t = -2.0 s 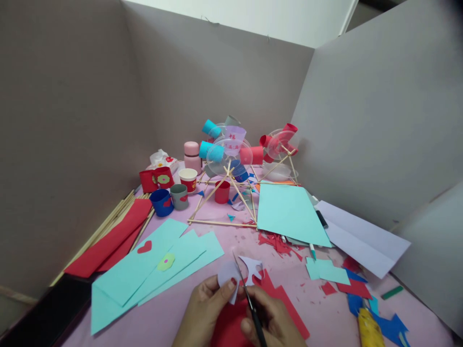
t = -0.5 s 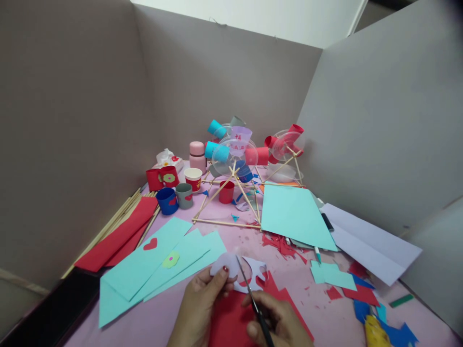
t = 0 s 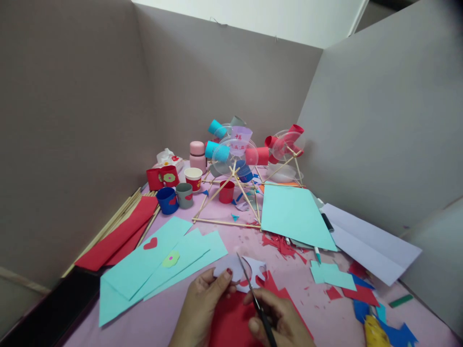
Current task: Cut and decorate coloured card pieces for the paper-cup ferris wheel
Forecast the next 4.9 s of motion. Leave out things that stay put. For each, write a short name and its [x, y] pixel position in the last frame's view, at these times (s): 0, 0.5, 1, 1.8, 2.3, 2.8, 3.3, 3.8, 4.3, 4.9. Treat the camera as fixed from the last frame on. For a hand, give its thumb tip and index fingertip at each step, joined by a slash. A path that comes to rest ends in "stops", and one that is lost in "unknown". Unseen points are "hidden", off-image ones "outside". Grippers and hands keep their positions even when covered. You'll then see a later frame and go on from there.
lilac card heart: [227, 267] [225, 264] [226, 267] [226, 269] [229, 273] [230, 277] [231, 281] [235, 290] stops
left hand: [234, 270]/[233, 281] [228, 266]/[223, 280] [232, 269]/[228, 287] [226, 264]/[225, 278] [229, 265]/[229, 279] [231, 268]/[232, 284] [233, 268]/[235, 286] [235, 273]/[239, 293] [237, 271]/[239, 292] [237, 272]/[237, 296]
right hand: [245, 328]/[243, 313] [245, 329]/[242, 317] [246, 333]/[243, 317] [246, 342]/[242, 324] [249, 336]/[244, 325] [248, 346]/[244, 326] [250, 341]/[245, 325] [248, 340]/[245, 325] [248, 340]/[250, 327] [250, 324]/[251, 313]

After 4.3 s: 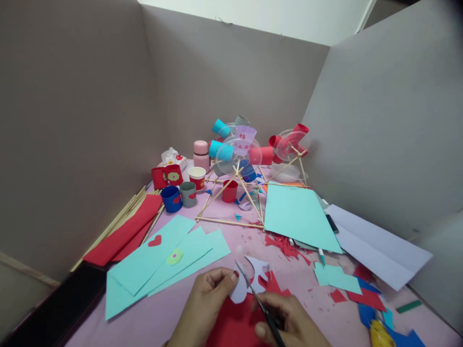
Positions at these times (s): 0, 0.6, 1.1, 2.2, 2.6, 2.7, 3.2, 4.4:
black-handled scissors: [260, 304] [263, 301] [275, 289] [279, 287] [289, 275] [289, 276] [283, 283] [262, 308]
lilac card heart: [239, 288] [238, 287] [253, 300] [258, 304] [266, 303] [257, 287] [258, 290] [241, 287]
left hand: [241, 270]/[242, 291] [240, 271]/[240, 294] [252, 286]/[250, 304] [257, 286]/[251, 301] [268, 311]/[257, 319] [262, 298]/[254, 308] [268, 303]/[263, 310] [250, 284]/[251, 293]
right hand: [251, 339]/[253, 326] [253, 323]/[254, 312] [254, 302]/[261, 282] [262, 296]/[265, 280] [272, 281]/[273, 268] [270, 285]/[272, 268] [264, 291]/[268, 272] [255, 342]/[255, 313]

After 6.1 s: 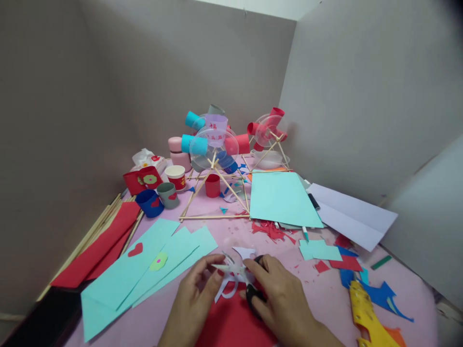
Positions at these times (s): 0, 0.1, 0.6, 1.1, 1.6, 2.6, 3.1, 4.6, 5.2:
black-handled scissors: [245, 279] [245, 280] [251, 273] [258, 273] [255, 277] [255, 279] [255, 279] [257, 274] [258, 271]
lilac card heart: [224, 282] [224, 281] [220, 284] [221, 284] [240, 287] [245, 296] [246, 297] [246, 288] [244, 285]
left hand: [225, 271]/[227, 263] [231, 274]/[232, 279] [201, 254]/[202, 261] [219, 270]/[218, 282] [233, 274]/[229, 286] [239, 287]/[240, 302] [240, 287]/[243, 304] [257, 315]/[254, 284] [255, 304]/[259, 285]
right hand: [253, 290]/[241, 266] [257, 290]/[240, 266] [259, 282]/[248, 260] [247, 284]/[246, 268] [239, 294]/[244, 271] [245, 298]/[242, 276] [246, 301]/[242, 278] [247, 290]/[244, 271] [247, 287]/[247, 269]

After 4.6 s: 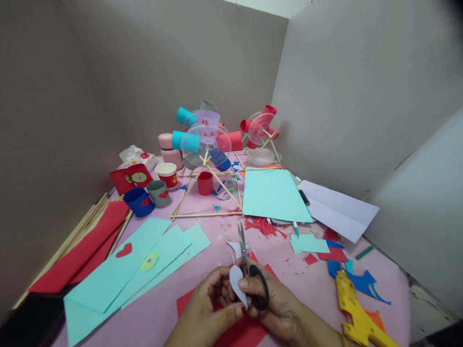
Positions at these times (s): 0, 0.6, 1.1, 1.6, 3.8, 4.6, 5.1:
black-handled scissors: [248, 270] [250, 266] [250, 270] [248, 274] [266, 242] stops
lilac card heart: [237, 283] [236, 281] [237, 277] [236, 274] [227, 281] [226, 276] [226, 281]
left hand: [248, 310]/[246, 280] [247, 299]/[250, 280] [233, 291]/[238, 285] [234, 289]/[235, 299] unknown
right hand: [238, 286]/[236, 267] [238, 283]/[239, 265] [234, 290]/[240, 265] [231, 299]/[236, 269] [229, 284]/[231, 299] [234, 287]/[225, 290] [236, 273]/[235, 295]

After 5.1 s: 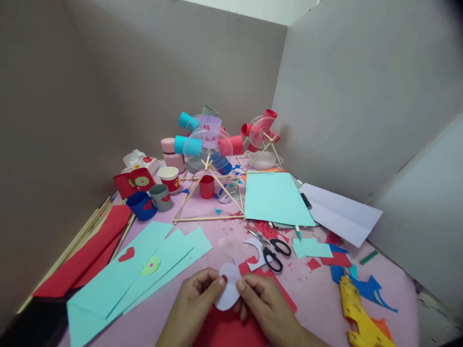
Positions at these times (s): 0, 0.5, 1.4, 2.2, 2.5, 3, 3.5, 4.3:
lilac card heart: [229, 286] [254, 251] [232, 294] [230, 286] [235, 271] [240, 281] [241, 293] [236, 276]
thin curved lilac card strip: [236, 273] [237, 280] [223, 250] stops
left hand: [228, 276]/[224, 286] [231, 284]/[231, 264] [226, 296]/[232, 284] [223, 286]/[224, 265] [234, 272]/[232, 257] [240, 280]/[244, 281] [240, 281]/[240, 279] [239, 283]/[233, 303]
right hand: [239, 278]/[238, 300] [261, 255]/[260, 257] [246, 290]/[241, 279] [242, 277]/[247, 283] [244, 281]/[239, 265] [245, 277]/[240, 284] [247, 267]/[253, 286] [242, 279]/[242, 281]

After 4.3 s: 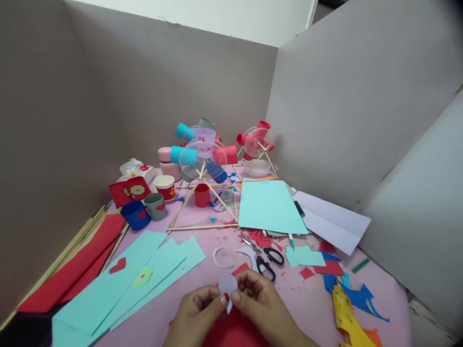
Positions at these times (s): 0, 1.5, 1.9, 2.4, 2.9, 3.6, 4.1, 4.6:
black-handled scissors: [262, 255] [262, 255] [262, 255] [260, 256] [264, 251] [262, 254] [253, 280] [256, 281]
lilac card heart: [228, 287] [229, 288] [225, 291] [213, 279] [207, 275] [204, 277] [211, 283] [227, 289]
jagged lilac card offcut: [250, 256] [250, 256] [250, 256] [250, 256] [240, 269] [240, 256] stops
left hand: [230, 294]/[224, 315] [222, 284]/[221, 304] [230, 290]/[228, 303] [218, 277]/[215, 290] [212, 278]/[210, 288] [211, 278]/[208, 281] [217, 285]/[210, 285] [228, 296]/[221, 298]
right hand: [233, 290]/[234, 292] [235, 281]/[241, 299] [239, 278]/[243, 293] [273, 269]/[263, 252] [276, 249]/[257, 256] [263, 266]/[258, 249] [237, 295]/[240, 278] [234, 296]/[241, 279]

